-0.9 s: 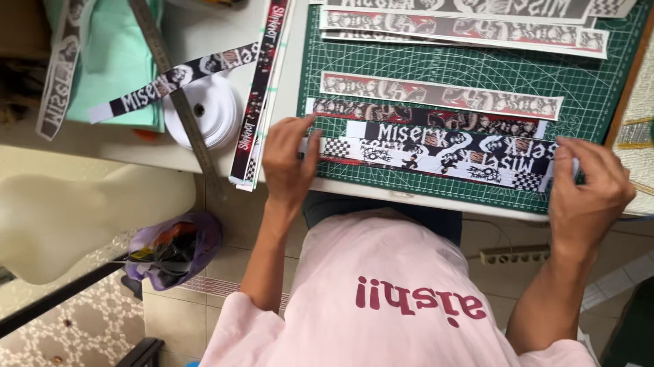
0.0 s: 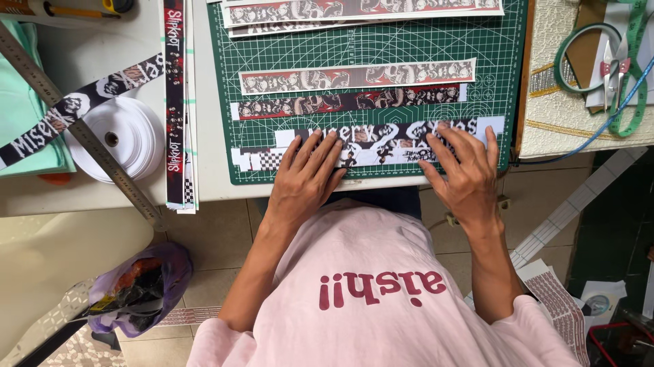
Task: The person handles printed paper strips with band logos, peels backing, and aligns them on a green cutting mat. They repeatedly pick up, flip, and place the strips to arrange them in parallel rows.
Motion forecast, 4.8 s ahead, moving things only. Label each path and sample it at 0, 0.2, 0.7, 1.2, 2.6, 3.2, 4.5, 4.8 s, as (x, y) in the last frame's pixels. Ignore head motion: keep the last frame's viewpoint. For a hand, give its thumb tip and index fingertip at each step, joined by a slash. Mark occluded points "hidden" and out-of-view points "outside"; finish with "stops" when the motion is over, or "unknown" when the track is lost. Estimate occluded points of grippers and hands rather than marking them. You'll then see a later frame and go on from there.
bunch of black and white band-logo strips: (373, 147) (374, 145) (360, 160) stops
left hand: (342, 168)/(337, 142) (340, 168)/(334, 140) (244, 119)/(238, 103) (240, 116)/(233, 103) (234, 99)/(237, 96) (242, 98)/(240, 93) (243, 98)/(240, 92) (240, 94)/(235, 84)
right hand: (417, 160)/(427, 135) (423, 160)/(433, 137) (470, 116)/(474, 105) (455, 117)/(465, 100) (485, 105)/(489, 101) (479, 105)/(486, 94) (465, 103)/(471, 89) (470, 104)/(470, 90)

